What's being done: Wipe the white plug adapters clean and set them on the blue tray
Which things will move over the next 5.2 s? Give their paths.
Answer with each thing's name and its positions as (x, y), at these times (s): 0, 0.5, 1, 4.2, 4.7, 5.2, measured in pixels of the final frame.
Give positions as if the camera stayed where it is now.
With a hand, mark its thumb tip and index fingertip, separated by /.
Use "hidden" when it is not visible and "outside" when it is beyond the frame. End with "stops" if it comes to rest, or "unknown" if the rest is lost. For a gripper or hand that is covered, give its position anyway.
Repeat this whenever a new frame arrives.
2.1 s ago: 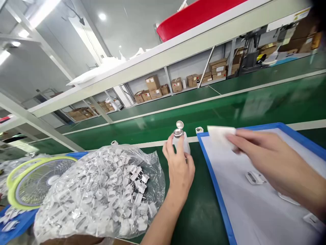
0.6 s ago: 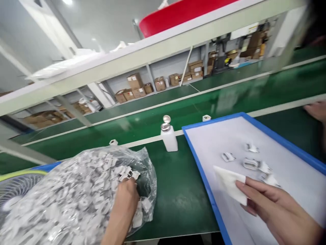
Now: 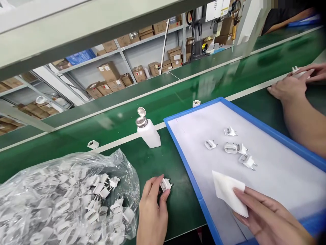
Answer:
white wiping cloth: (229, 191) (222, 171) (223, 170) hidden hidden (233, 173)
white plug adapter: (166, 184) (215, 172) (216, 170) hidden hidden hidden
white plug adapter: hidden hidden hidden hidden (120, 195) (204, 176)
left hand: (163, 188)/(164, 177) (207, 172)/(223, 169) (212, 167)/(221, 163) (115, 212)/(121, 210) (119, 196)/(120, 191) (201, 183)/(204, 167)
right hand: (237, 189)/(236, 187) (233, 190)/(218, 173) (228, 191)/(217, 167) unknown

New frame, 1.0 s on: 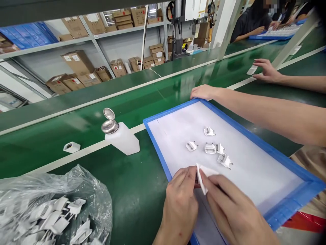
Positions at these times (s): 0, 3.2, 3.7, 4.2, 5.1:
white wiping cloth: (204, 178) hidden hidden (214, 183) (216, 216)
white plug adapter: hidden hidden (83, 228) (185, 188) (195, 226)
left hand: (193, 176)/(201, 170) outside (80, 230)/(83, 221) (182, 197)/(185, 177) (183, 218)/(198, 218)

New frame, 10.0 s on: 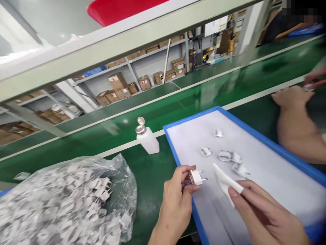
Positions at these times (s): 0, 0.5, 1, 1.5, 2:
white wiping cloth: (226, 183) (214, 181) (199, 179) (209, 188) (195, 191)
white plug adapter: (196, 177) (199, 184) (192, 184) (195, 180) (186, 173)
left hand: (196, 185)/(198, 171) (193, 184)/(205, 172) (184, 185)/(195, 173) (187, 183)/(194, 171) (189, 180)/(193, 177)

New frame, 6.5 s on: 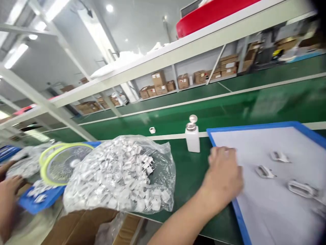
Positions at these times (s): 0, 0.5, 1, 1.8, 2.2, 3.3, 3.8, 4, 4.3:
white wiping cloth: hidden hidden (245, 211) (214, 205) (207, 208) hidden hidden hidden (217, 209)
white plug adapter: hidden hidden (204, 204) (205, 201) (203, 207) (192, 206) (191, 217) (190, 204) (192, 202)
left hand: (240, 166)/(238, 152) (153, 172)/(152, 172) (196, 206)/(208, 202) (197, 198)/(213, 200) (198, 207)/(213, 217) (196, 218)/(204, 208) (194, 229)/(203, 237) (190, 213)/(199, 208) (195, 209)/(199, 190)

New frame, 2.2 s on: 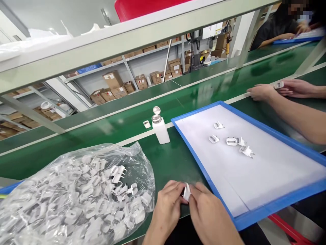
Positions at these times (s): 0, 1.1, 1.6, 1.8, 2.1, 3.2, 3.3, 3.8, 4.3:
white wiping cloth: (187, 191) hidden hidden hidden (194, 186) (178, 187) (178, 189) (196, 195) (214, 237)
white plug adapter: (184, 192) (174, 198) (176, 209) (172, 197) (174, 193) (174, 187) (174, 187) (177, 191) (192, 231)
left hand: (180, 195)/(193, 196) (180, 208)/(185, 192) (180, 221)/(190, 222) (174, 206)/(181, 196) (177, 199)/(177, 178) (171, 194)/(176, 177) (171, 194)/(176, 177) (179, 194)/(185, 196) (186, 228)/(198, 230)

